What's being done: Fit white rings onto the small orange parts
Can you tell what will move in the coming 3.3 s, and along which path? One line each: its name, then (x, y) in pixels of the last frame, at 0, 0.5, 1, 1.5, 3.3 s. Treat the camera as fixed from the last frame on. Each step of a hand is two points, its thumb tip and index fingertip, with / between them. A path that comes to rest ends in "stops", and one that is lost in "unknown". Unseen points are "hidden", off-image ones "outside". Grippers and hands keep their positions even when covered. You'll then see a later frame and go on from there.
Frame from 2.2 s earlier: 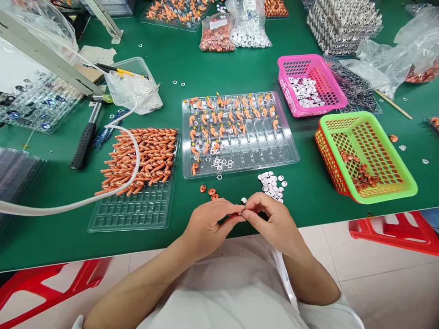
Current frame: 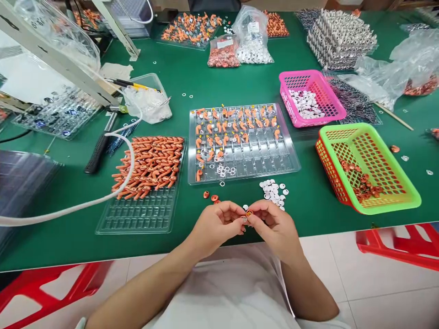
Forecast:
left hand: (250, 223)/(246, 219) (244, 222)/(245, 218) (237, 225)/(242, 226) (244, 223)/(250, 218) unknown

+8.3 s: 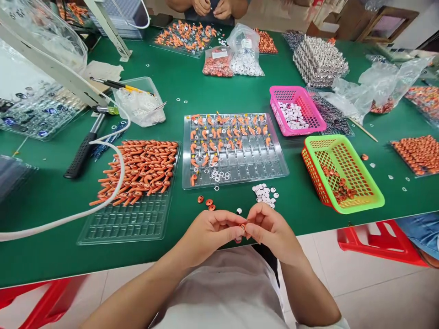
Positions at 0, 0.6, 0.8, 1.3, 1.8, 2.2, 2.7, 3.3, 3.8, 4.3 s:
small round orange cap: (239, 238) (249, 228) (247, 226) (243, 228) (234, 225) (233, 231) (236, 223) (242, 215) stops
curved orange plastic part with joint: (244, 228) (250, 220) (248, 218) (244, 219) (237, 217) (236, 220) (239, 215) (244, 204) (242, 215) (245, 207)
left hand: (247, 231)/(250, 226) (254, 220)/(254, 216) (250, 219)/(251, 214) (242, 222)/(249, 219) (237, 219)/(238, 216) (239, 222)/(241, 218) (241, 216)/(241, 213) (241, 206)/(244, 205) (238, 212)/(245, 209) (239, 212)/(245, 208)
right hand: (246, 225)/(251, 223) (254, 224)/(251, 220) (253, 221)/(249, 218) (249, 221)/(248, 223) (242, 218)/(239, 218) (244, 221)/(240, 221) (246, 225)/(245, 217) (249, 217)/(241, 215) (243, 221)/(242, 215) (245, 221)/(245, 215)

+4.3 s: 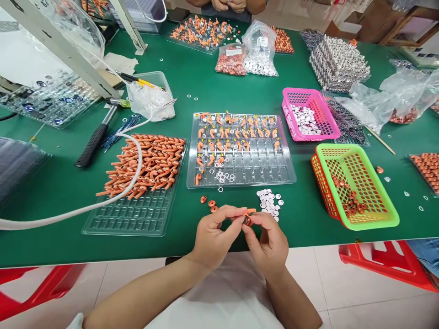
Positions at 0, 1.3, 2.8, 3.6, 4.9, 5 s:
small round orange cap: (248, 220) (244, 221) (248, 239) stops
curved orange plastic part with joint: (249, 213) (246, 215) (248, 237) (247, 238) stops
left hand: (242, 217)/(248, 214) (237, 227)/(252, 217) (244, 242)/(252, 244) (239, 246)/(250, 242) (232, 240)/(247, 242) (232, 240)/(246, 242)
right hand: (247, 227)/(248, 222) (248, 228)/(246, 219) (251, 246)/(248, 238) (251, 243)/(248, 235) stops

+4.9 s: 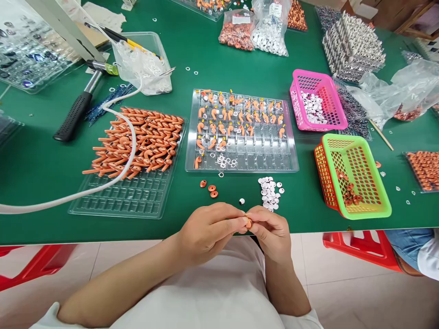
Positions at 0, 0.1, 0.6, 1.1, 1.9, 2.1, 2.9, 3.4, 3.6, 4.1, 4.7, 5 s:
small round orange cap: (248, 223) (248, 223) (247, 221) (248, 221) (244, 215) (242, 214) (242, 211) (240, 212) (237, 213) stops
curved orange plastic part with joint: (248, 221) (248, 221) (247, 219) (247, 219) (244, 214) (243, 213) (242, 210) (239, 210) (237, 211) stops
left hand: (235, 225)/(250, 227) (235, 225)/(250, 227) (235, 221)/(250, 223) (237, 221)/(250, 223) (241, 219)/(245, 214) (243, 218)/(244, 216) (243, 213)/(244, 210) (241, 212)/(241, 211) (238, 212)/(238, 210) (233, 214)/(236, 211) (230, 214)/(235, 211) (231, 212)/(238, 208)
right hand: (251, 228)/(251, 219) (251, 228)/(251, 218) (248, 227)/(252, 217) (249, 226)/(250, 217) (247, 221)/(246, 212) (246, 221)/(244, 212) (245, 217)/(242, 210) (244, 216)/(241, 210) (242, 218)/(239, 211) (240, 219)/(236, 212) (237, 219)/(234, 213) (239, 216)/(236, 209)

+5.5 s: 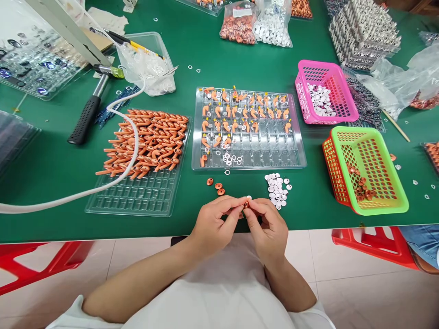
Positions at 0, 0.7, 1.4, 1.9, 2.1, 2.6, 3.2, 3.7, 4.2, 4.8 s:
small round orange cap: (246, 206) (250, 211) (252, 217) (251, 219) (250, 219) (249, 218) (248, 216) (248, 216) (246, 219) (250, 213)
curved orange plastic part with joint: (246, 205) (250, 212) (252, 220) (250, 221) (250, 220) (248, 220) (247, 218) (248, 217) (246, 220) (250, 214)
left hand: (241, 208)/(252, 205) (244, 213)/(252, 211) (242, 220)/(254, 219) (241, 221)/(252, 223) (240, 220)/(251, 221) (238, 221)/(251, 219) (239, 221)/(250, 218) (238, 221)/(250, 220) (237, 223)/(249, 223) (238, 217)/(252, 217)
right hand: (249, 212)/(245, 204) (254, 217)/(251, 209) (255, 223)/(255, 213) (253, 225)/(254, 215) (252, 225)/(253, 215) (250, 225)/(250, 214) (250, 222)/(249, 214) (249, 222)/(246, 216) (247, 224)/(243, 216) (250, 219)/(245, 214)

